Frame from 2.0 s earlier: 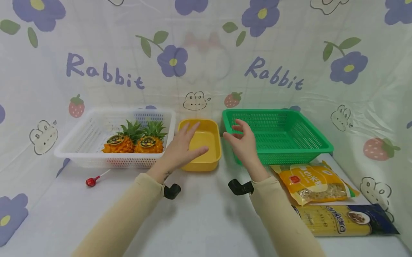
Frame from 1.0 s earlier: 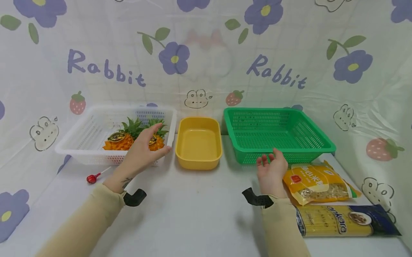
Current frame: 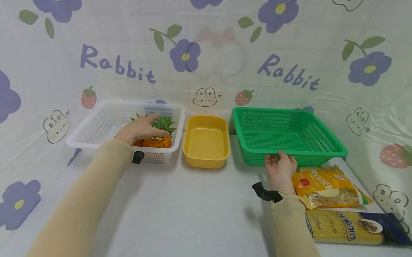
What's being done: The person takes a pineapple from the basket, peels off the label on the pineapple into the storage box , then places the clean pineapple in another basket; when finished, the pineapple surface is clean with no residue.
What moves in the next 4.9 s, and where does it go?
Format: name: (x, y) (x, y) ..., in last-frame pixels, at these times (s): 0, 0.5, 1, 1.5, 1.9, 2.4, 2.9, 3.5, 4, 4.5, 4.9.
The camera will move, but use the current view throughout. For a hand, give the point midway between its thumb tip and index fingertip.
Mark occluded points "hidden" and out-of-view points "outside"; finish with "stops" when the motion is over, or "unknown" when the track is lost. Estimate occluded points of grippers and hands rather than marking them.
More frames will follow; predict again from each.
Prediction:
small orange pineapple: (159, 138) (162, 139) (164, 138) (165, 137) (165, 137) (163, 135) (161, 132) (160, 128) (177, 126) (206, 164) (208, 188)
left hand: (172, 125) (178, 133) (175, 138) (174, 138) (176, 138) (176, 135) (173, 130) (175, 125) (186, 126) (205, 166) (204, 189)

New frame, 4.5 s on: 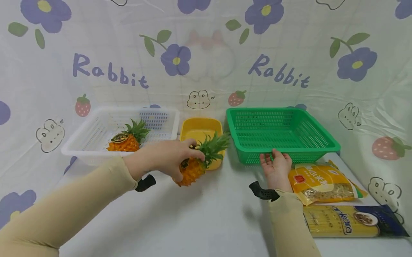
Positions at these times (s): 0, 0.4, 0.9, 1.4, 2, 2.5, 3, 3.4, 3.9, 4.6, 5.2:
small orange pineapple: (196, 165) (200, 188) (200, 190) (200, 190) (200, 191) (197, 188) (199, 177) stops
round black and gold label: hidden hidden hidden hidden (189, 187) (188, 185) (191, 173) (192, 173) (192, 173) (190, 172) (191, 155)
left hand: (199, 167) (199, 191) (198, 190) (200, 188) (200, 182) (190, 181) (192, 172) stops
right hand: (276, 148) (276, 148) (274, 148) (225, 155) (219, 180) (220, 180) (222, 172) (221, 172) (202, 159) (198, 164) (197, 150)

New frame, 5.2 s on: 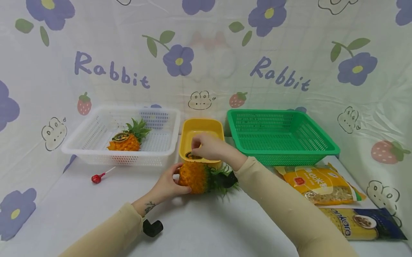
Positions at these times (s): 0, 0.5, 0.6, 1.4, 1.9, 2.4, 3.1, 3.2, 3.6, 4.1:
round black and gold label: (192, 156) (210, 145) (210, 145) (208, 145) (212, 157) stops
left hand: (194, 171) (194, 171) (194, 171) (194, 171) (194, 171) (193, 171) (185, 166) (178, 163) (149, 152) (138, 149)
right hand: (198, 151) (217, 140) (218, 141) (216, 141) (217, 139) (198, 149) (191, 172) (190, 173) (191, 175) (192, 182)

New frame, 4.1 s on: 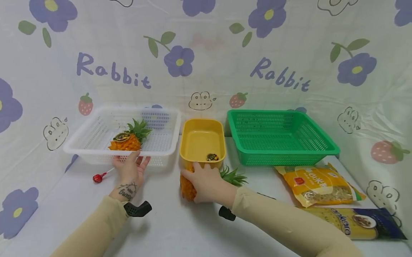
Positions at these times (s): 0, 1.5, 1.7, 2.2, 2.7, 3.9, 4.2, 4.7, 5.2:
small orange pineapple: (202, 183) (234, 200) (236, 199) (237, 199) (237, 199) (229, 203) (228, 188) (244, 127) (254, 121)
right hand: (193, 181) (230, 198) (228, 187) (227, 187) (228, 189) (227, 202) (225, 189) (243, 133) (250, 123)

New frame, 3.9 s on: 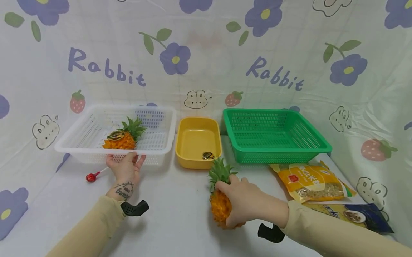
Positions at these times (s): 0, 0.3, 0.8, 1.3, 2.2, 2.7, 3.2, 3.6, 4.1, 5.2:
small orange pineapple: (225, 201) (225, 186) (240, 126) (250, 120) (248, 135) (247, 137) stops
right hand: (223, 200) (222, 187) (240, 131) (246, 122) (244, 136) (243, 137) (244, 123) (263, 121) (274, 144) (271, 148)

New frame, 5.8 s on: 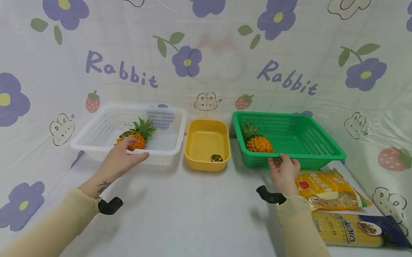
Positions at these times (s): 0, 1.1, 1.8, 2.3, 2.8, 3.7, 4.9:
small orange pineapple: (135, 138) (135, 138) (136, 139) (137, 138) (137, 137) (137, 125) (190, 154)
left hand: (153, 146) (149, 134) (151, 141) (149, 142) (149, 140) (150, 124) (189, 156)

